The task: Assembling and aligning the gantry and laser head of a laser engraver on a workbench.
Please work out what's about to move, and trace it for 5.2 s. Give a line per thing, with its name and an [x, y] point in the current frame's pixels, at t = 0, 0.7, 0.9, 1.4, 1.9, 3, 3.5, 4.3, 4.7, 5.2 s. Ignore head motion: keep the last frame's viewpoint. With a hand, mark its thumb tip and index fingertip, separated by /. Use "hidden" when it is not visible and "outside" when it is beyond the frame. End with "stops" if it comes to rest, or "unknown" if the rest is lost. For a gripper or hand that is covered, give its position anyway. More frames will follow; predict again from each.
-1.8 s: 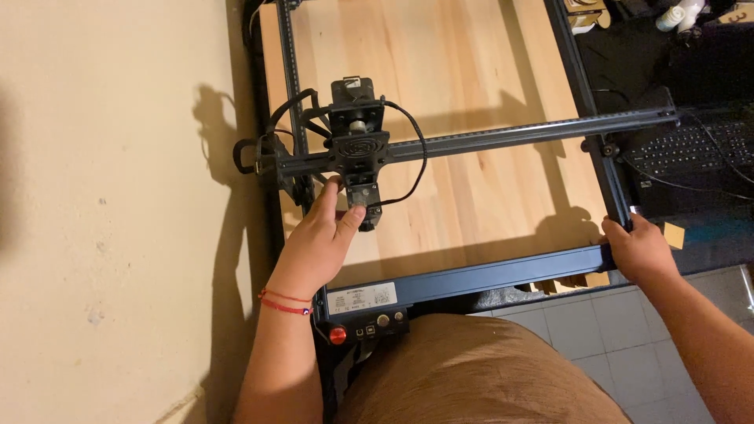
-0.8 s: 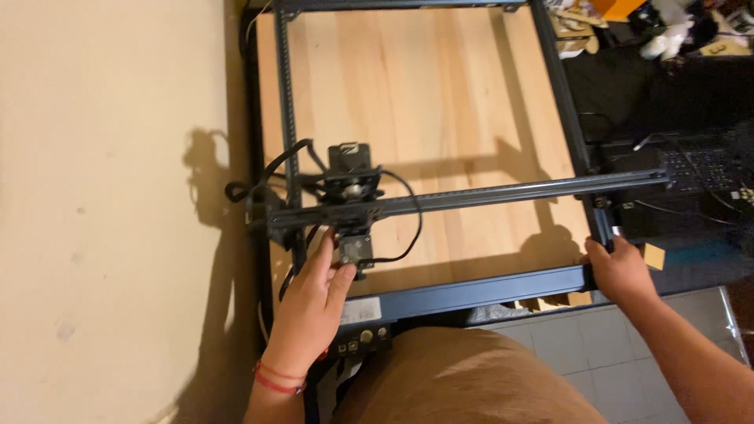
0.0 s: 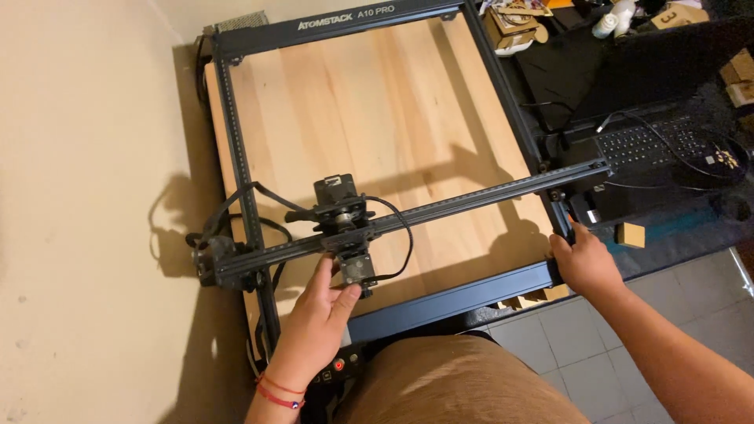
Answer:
black laser head carriage: [346, 239] [476, 196] [506, 184] [518, 124] [482, 80] [456, 22] stops
black gantry crossbar: [415, 217] [415, 217] [415, 217] [399, 165] [372, 114] [375, 41] [375, 41] [375, 41] [380, 40] [379, 30]
left hand: [359, 285]/[328, 251] [472, 252]/[442, 222] [496, 241]/[461, 214] [503, 184]/[467, 160] [468, 134]/[435, 116] [425, 97]/[397, 92] [266, 175]/[232, 147] [268, 181]/[246, 151] [275, 168]/[241, 142] [277, 161]/[239, 133]
right hand: [557, 239]/[563, 240] [556, 236]/[565, 232] [560, 237]/[562, 243] [549, 239]/[555, 234] [550, 235]/[558, 230] [559, 240]/[560, 242] [553, 230]/[563, 213] [355, 73]/[353, 65] [356, 61]/[352, 34] [353, 54]/[348, 31]

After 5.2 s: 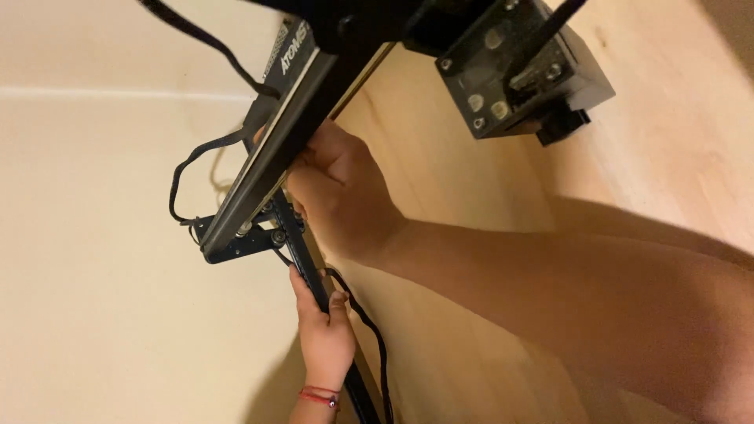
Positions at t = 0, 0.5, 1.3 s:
black gantry crossbar: [318, 88] [377, 101] [278, 120]
left hand: [334, 294]/[291, 269] [356, 285]/[316, 251] [351, 308]/[310, 280]
right hand: [299, 178]/[260, 158] [331, 181]/[303, 159] [273, 188]/[258, 179]

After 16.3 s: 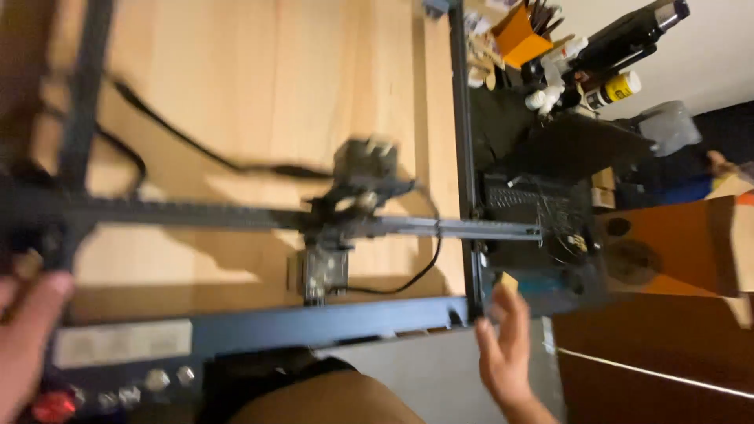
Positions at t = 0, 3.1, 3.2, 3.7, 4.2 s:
black laser head carriage: [339, 221] [339, 221] [339, 221] [346, 231] [360, 229]
black gantry crossbar: [289, 220] [347, 227] stops
left hand: [61, 279]/[69, 291] [125, 325]/[123, 327] [182, 333]/[176, 331] [224, 351]/[223, 320] [295, 329]/[272, 316]
right hand: [487, 322]/[505, 291] [434, 333]/[455, 322] [453, 343]/[471, 334] [329, 314]/[348, 240] [334, 303]/[348, 245]

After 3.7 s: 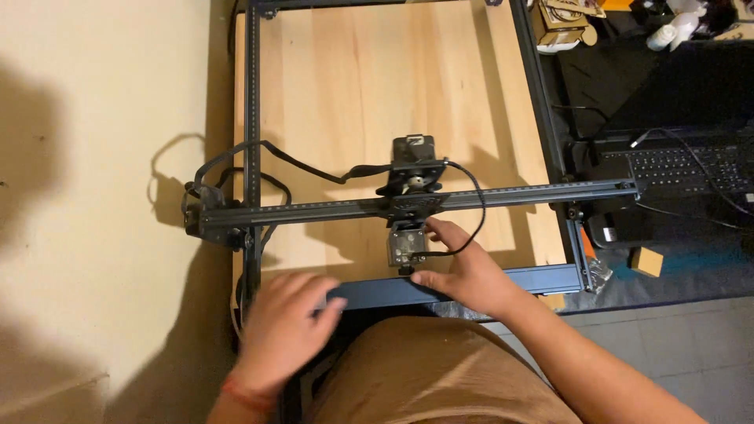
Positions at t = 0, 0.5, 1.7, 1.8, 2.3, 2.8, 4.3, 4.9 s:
black laser head carriage: [411, 207] [431, 207] [407, 201] [404, 202] [397, 179] [408, 105] outside outside
black gantry crossbar: [424, 204] [424, 204] [424, 204] [424, 204] [422, 182] [426, 114] outside outside
left hand: [342, 304]/[340, 284] [396, 296]/[378, 287] [408, 295]/[373, 261] [399, 285]/[354, 234] [414, 243]/[379, 210] [422, 180]/[402, 157] [414, 48]/[401, 29] [415, 34]/outside
right hand: [416, 278]/[426, 219] [425, 275]/[432, 225] [399, 269]/[400, 229] [401, 268]/[403, 214] [427, 314]/[432, 279] [425, 308]/[426, 272] [420, 304]/[424, 274] [423, 302]/[426, 271]

